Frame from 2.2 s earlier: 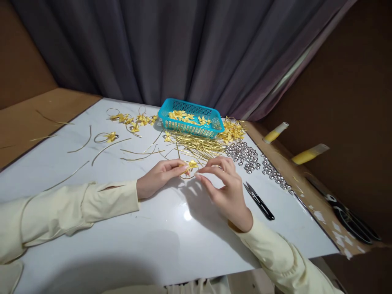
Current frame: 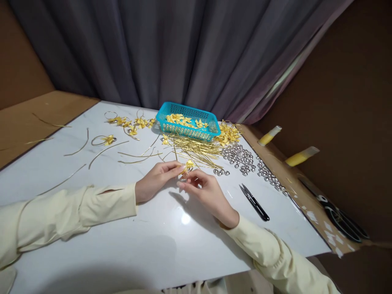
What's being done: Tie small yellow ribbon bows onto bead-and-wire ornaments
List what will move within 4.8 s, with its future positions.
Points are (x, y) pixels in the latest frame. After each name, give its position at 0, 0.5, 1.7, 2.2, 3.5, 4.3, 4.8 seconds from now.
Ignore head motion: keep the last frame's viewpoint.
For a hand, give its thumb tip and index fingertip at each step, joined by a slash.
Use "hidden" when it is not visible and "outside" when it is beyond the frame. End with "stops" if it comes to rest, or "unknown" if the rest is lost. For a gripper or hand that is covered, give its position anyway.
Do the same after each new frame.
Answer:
right hand: (178, 184)/(182, 183) (195, 183)/(198, 189) (209, 172)/(203, 163) (206, 171)/(204, 167) (194, 184)/(189, 187) (195, 180)/(193, 186) (196, 179)/(195, 185)

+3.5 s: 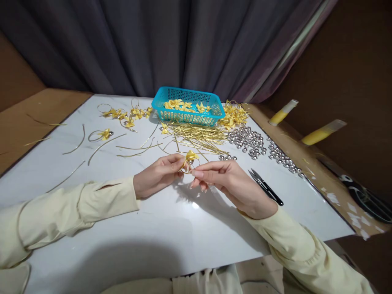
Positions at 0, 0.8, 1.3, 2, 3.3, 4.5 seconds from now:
yellow ribbon bow with silver bead and gold wire: (190, 158) (190, 158) (191, 161) (192, 167) (194, 167) (190, 164)
right hand: (195, 173)/(190, 177) (197, 169)/(195, 175) (198, 168)/(197, 174) (211, 174)/(203, 179) (213, 180)/(205, 180) (194, 167)/(197, 170)

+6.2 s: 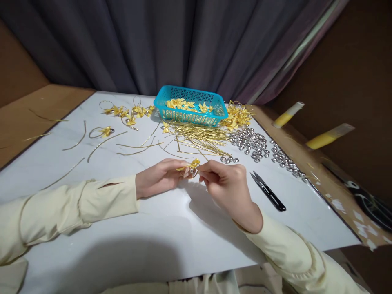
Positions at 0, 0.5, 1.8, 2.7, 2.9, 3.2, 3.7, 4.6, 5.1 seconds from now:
yellow ribbon bow with silver bead and gold wire: (194, 166) (195, 166) (195, 166) (193, 162) (193, 163) (193, 165) (190, 163) (196, 183) (198, 181)
left hand: (187, 165)/(186, 175) (190, 166)/(194, 173) (193, 168)/(191, 175) (191, 162)/(189, 170) (191, 163)/(191, 171) (192, 163)/(192, 174) (189, 164)/(190, 174) (195, 184)/(191, 193) (196, 180)/(192, 192)
right hand: (213, 180)/(199, 180) (214, 180)/(202, 183) (213, 183)/(203, 184) (203, 170)/(200, 167) (201, 170)/(202, 169) (196, 168)/(202, 163) (212, 150)/(216, 141) (197, 129)/(209, 111) (213, 141)/(216, 136)

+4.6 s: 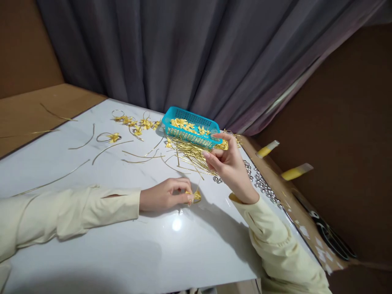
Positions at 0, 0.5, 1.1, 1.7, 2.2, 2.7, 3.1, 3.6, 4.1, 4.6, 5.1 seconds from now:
yellow ribbon bow with silver bead and gold wire: (195, 197) (197, 196) (198, 192) (196, 189) (195, 185) stops
left hand: (194, 197)/(189, 206) (195, 194)/(191, 205) (196, 194)/(194, 202) (196, 190)/(193, 201) (194, 188)/(191, 198) (192, 185)/(193, 197) (192, 184)/(192, 195) (191, 186)/(192, 197) (191, 185)/(190, 197) (195, 183)/(192, 196) (193, 180)/(191, 194)
right hand: (203, 152)/(214, 140) (216, 164)/(216, 159) (217, 174)/(218, 173) (221, 181)/(217, 169) (205, 187)/(204, 192) (203, 186)/(203, 193) (202, 188)/(201, 193) (209, 194)/(202, 198) (209, 195)/(203, 201) (204, 197)/(198, 201) (207, 198)/(204, 206)

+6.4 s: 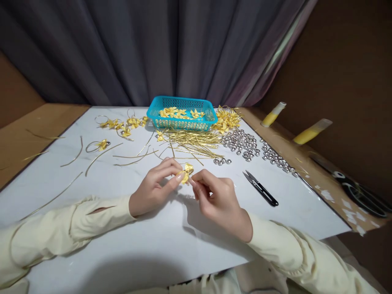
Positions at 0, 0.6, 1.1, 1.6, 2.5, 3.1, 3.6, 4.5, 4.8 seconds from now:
yellow ribbon bow with silver bead and gold wire: (187, 172) (193, 171) (194, 173) (188, 169) (190, 181) (187, 184) (187, 182) (187, 187) (187, 189)
left hand: (183, 176)/(188, 185) (185, 174)/(187, 190) (188, 175)/(188, 192) (184, 170)/(184, 187) (187, 179)/(179, 194) (185, 182)/(181, 193) (185, 189)/(183, 192) (187, 186)/(185, 192) (187, 184)/(185, 193)
right hand: (196, 184)/(195, 192) (204, 186)/(196, 192) (206, 187)/(199, 194) (197, 183)/(191, 181) (207, 176)/(204, 165) (199, 184)/(192, 188) (198, 183)/(194, 187) (198, 185)/(192, 191) (200, 185)/(192, 192)

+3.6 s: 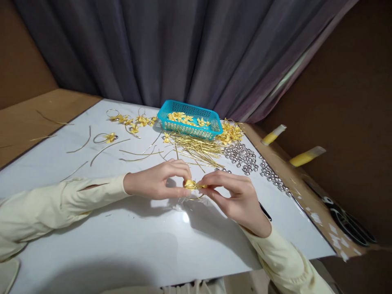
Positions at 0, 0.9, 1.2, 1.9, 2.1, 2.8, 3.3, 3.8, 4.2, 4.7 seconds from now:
yellow ribbon bow with silver bead and gold wire: (193, 185) (191, 190) (191, 192) (192, 190) (193, 191) (192, 199) (194, 198) (189, 212) (187, 213) (185, 215)
left hand: (190, 192)/(187, 194) (192, 189)/(188, 195) (191, 187)/(188, 196) (192, 192)/(189, 196) (191, 194)/(188, 199) (191, 202)/(186, 206) (192, 199)/(189, 204) (189, 211)/(182, 215) (186, 214)/(179, 217) (186, 218)/(179, 219)
right hand: (203, 188)/(199, 190) (202, 190)/(196, 195) (203, 190)/(196, 195) (200, 189)/(196, 194) (199, 190)/(197, 184) (202, 178)/(212, 171) (197, 176)/(200, 170) (194, 210)/(192, 205) (193, 194)/(203, 201) (199, 180)/(201, 184)

